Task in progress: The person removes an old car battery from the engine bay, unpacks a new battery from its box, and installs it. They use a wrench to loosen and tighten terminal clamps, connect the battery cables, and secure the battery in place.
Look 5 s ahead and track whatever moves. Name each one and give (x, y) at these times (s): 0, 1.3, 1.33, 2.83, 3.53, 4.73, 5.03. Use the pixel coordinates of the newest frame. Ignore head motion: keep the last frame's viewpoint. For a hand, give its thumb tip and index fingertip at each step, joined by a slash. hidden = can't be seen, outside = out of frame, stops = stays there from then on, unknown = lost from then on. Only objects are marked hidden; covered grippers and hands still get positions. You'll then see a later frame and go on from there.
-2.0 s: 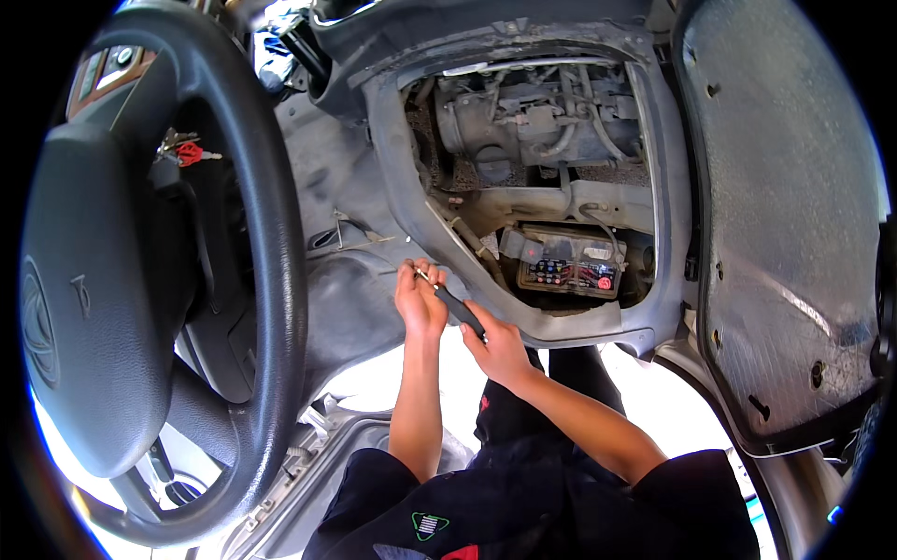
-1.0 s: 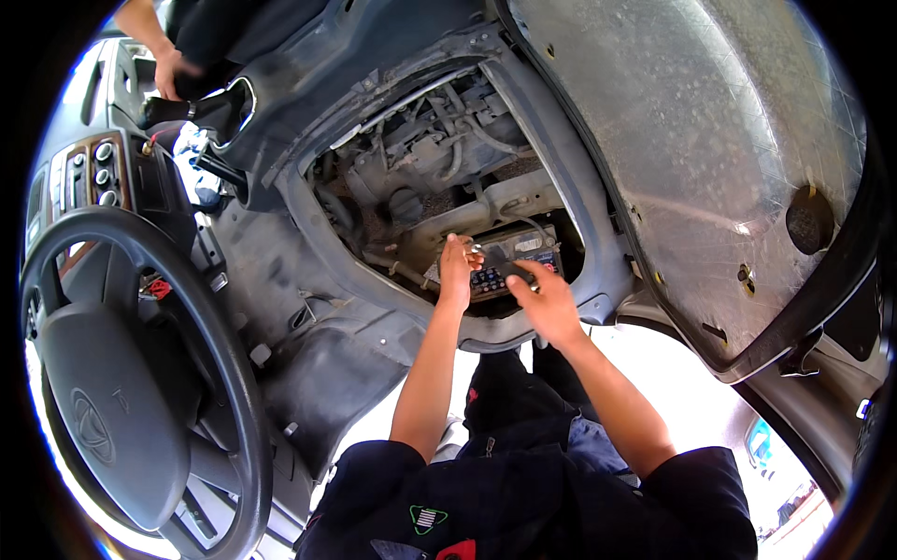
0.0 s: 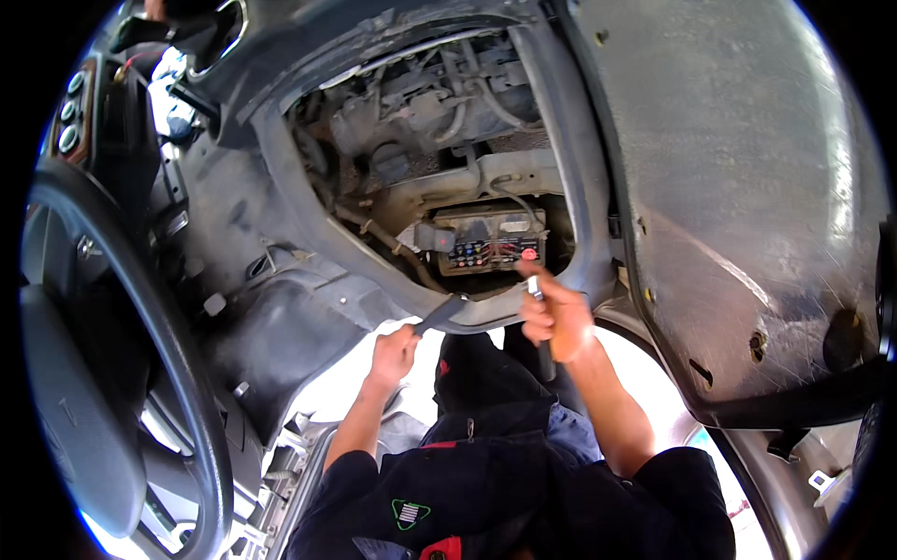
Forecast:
ratchet wrench with black handle: (541, 330) (480, 339) (481, 339) (550, 250) (558, 228) (540, 214) (548, 228)
left hand: (417, 336)/(413, 338) (452, 320)/(458, 306) (452, 320)/(460, 305) (550, 234)/(553, 228) (547, 232)/(551, 229) (546, 232)/(552, 227) (554, 235)/(557, 230)
right hand: (543, 279)/(521, 267) (470, 308)/(473, 336) (470, 308)/(472, 337) (555, 243)/(563, 243) (559, 229)/(565, 232) (543, 195)/(538, 199) (549, 214)/(548, 225)

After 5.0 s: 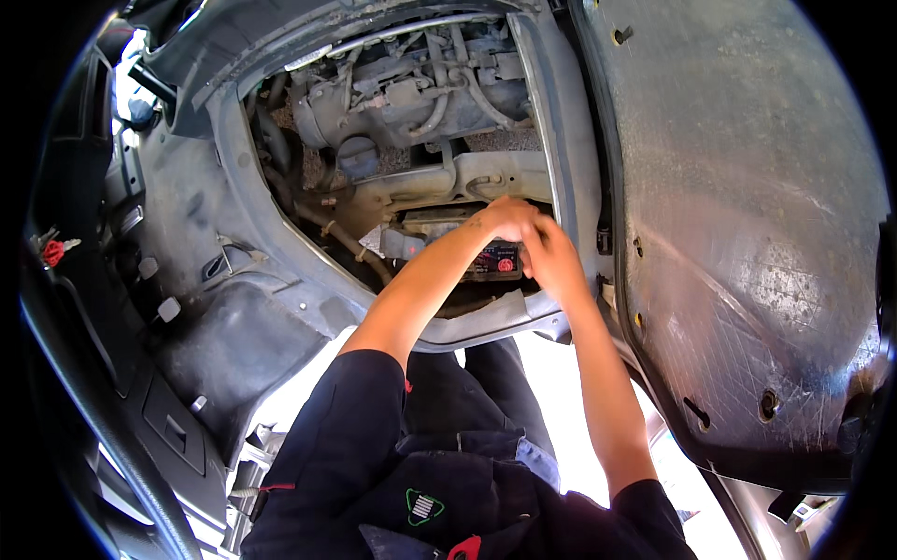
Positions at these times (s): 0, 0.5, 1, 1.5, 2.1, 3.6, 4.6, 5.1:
ratchet wrench with black handle: (528, 238) (549, 220) (543, 215) (544, 212) (553, 263) (530, 228) (539, 222) (547, 246)
left hand: (534, 244)/(537, 238) (535, 232)/(539, 225) (539, 233)/(536, 223) (540, 231)/(535, 219) (539, 249)/(543, 243) stops
right hand: (532, 225)/(530, 236) (539, 223)/(543, 215) (540, 216)/(544, 211) (538, 215)/(545, 208) (549, 258)/(553, 255) (532, 211)/(531, 226) (544, 192)/(535, 226) (538, 230)/(545, 260)

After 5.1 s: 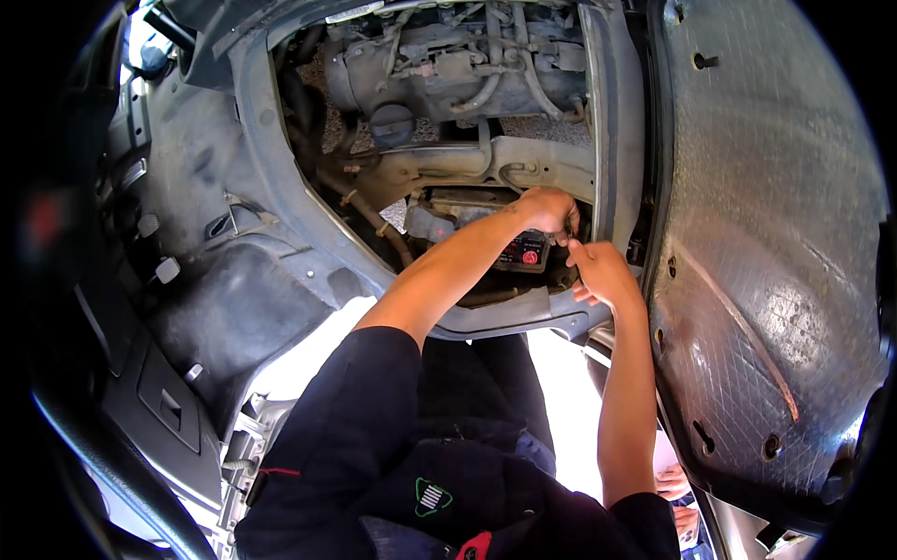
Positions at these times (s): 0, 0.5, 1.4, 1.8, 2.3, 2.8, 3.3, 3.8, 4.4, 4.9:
ratchet wrench with black handle: (573, 244) (569, 226) (557, 206) (485, 224) (456, 216) (483, 211) (480, 210) (476, 209) (471, 208) (468, 205)
positive terminal clamp with gray cover: (429, 224) (429, 224) (427, 230) (427, 227) (415, 233) (425, 230) (411, 235) stops
left hand: (561, 242)/(569, 233) (560, 239)/(562, 229) (436, 235)/(439, 221) (426, 222)/(437, 191) (443, 221)/(456, 199) (459, 217)/(474, 202) (451, 218)/(466, 204) stops
right hand: (570, 228)/(571, 258) (575, 208)/(562, 235) (562, 224)/(553, 220) (501, 237)/(497, 217) (472, 235)/(476, 227) (500, 229)/(505, 214) (426, 212)/(452, 240) (458, 208)/(480, 224) (448, 200)/(475, 233) (455, 201)/(473, 230)

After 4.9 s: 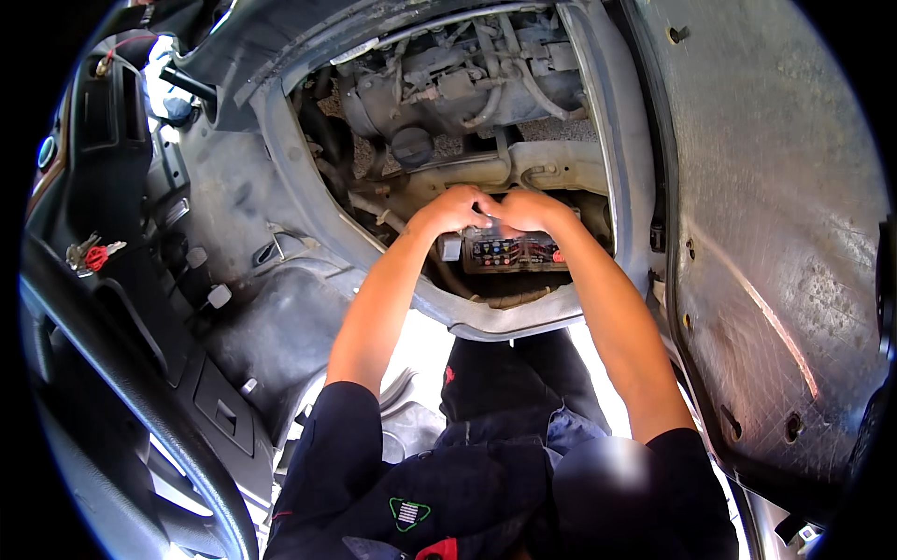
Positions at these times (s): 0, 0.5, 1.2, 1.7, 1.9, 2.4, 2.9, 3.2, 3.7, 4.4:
ratchet wrench with black handle: (493, 213) (488, 223) (493, 219) (304, 253) (288, 223) hidden hidden hidden hidden hidden
black negative battery cable with clamp: (538, 186) (538, 186) (538, 186) (538, 186) (538, 186) (567, 208) (563, 211) (569, 211) (536, 150) (546, 158)
left hand: (484, 227)/(493, 212) (483, 221)/(492, 210) (460, 205)/(468, 198) (298, 239)/(294, 236) (298, 220)/(277, 217) (546, 210)/(560, 193) (552, 222)/(553, 210) (555, 217)/(557, 207) (504, 171)/(498, 160) (487, 204)/(483, 197)
right hand: (479, 210)/(500, 235) (495, 242)/(496, 245) (496, 239)/(502, 218) (475, 269)/(477, 236) (527, 241)/(530, 226) (567, 238)/(577, 232) (572, 238)/(583, 236) (566, 241)/(582, 239) (559, 132)/(560, 141) (575, 136)/(562, 149)

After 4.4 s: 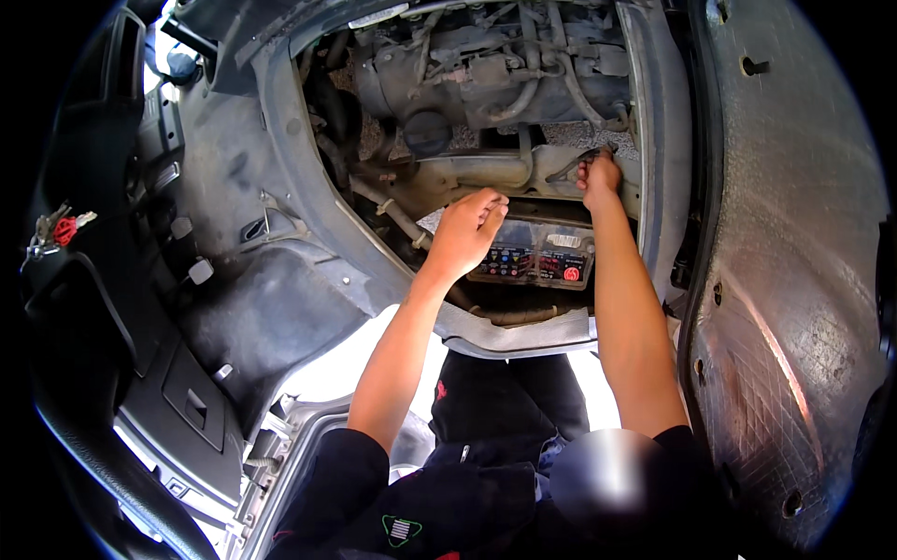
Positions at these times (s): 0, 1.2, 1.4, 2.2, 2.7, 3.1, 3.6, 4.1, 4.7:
left hand: (507, 208)/(502, 199) (478, 212)/(464, 227) (474, 214)/(471, 220) (469, 208)/(471, 214) (470, 204)/(469, 214) (473, 205)/(467, 220) (471, 198)/(467, 216) (484, 214)/(462, 206) (286, 227)/(285, 228)
right hand: (606, 147)/(590, 159) (493, 239)/(498, 227) (490, 245)/(496, 229) (483, 246)/(493, 229) (480, 245)/(495, 231) (483, 244)/(498, 230) (481, 245)/(494, 232) (482, 244)/(491, 253) (491, 247)/(498, 258)

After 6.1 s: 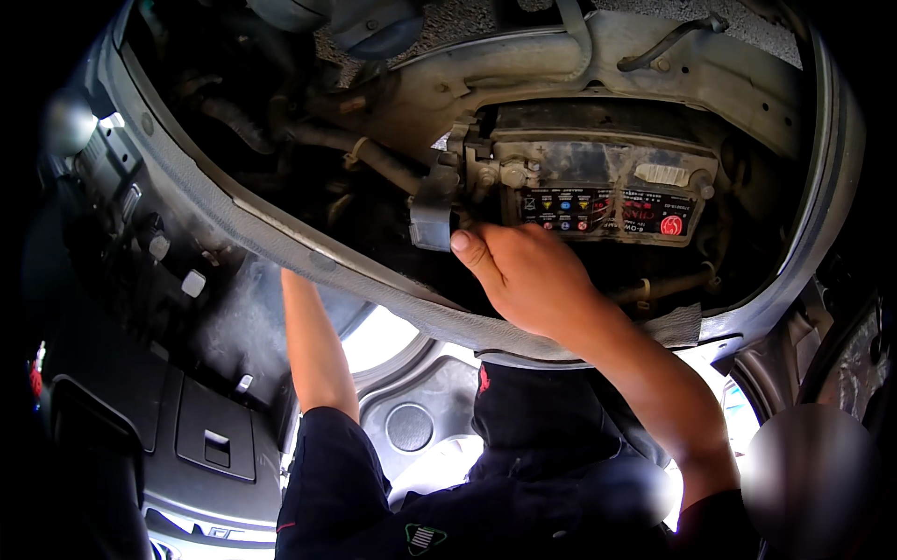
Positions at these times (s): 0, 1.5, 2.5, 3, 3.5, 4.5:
ratchet wrench with black handle: hidden (176, 330) (482, 195) hidden hidden hidden
positive terminal clamp with gray cover: (446, 196) (444, 214) (444, 214) (444, 214) (500, 195) (477, 167)
left hand: (271, 207)/(280, 204) (110, 375)/(103, 311) (451, 149)/(436, 70) (271, 210)/(265, 201) (499, 184)/(465, 106) (458, 125)/(459, 123)
right hand: (453, 239)/(486, 267) (560, 227)/(571, 43) (512, 257)/(512, 175) (579, 197)/(600, 174) (533, 179)/(526, 118) (521, 184)/(528, 133)

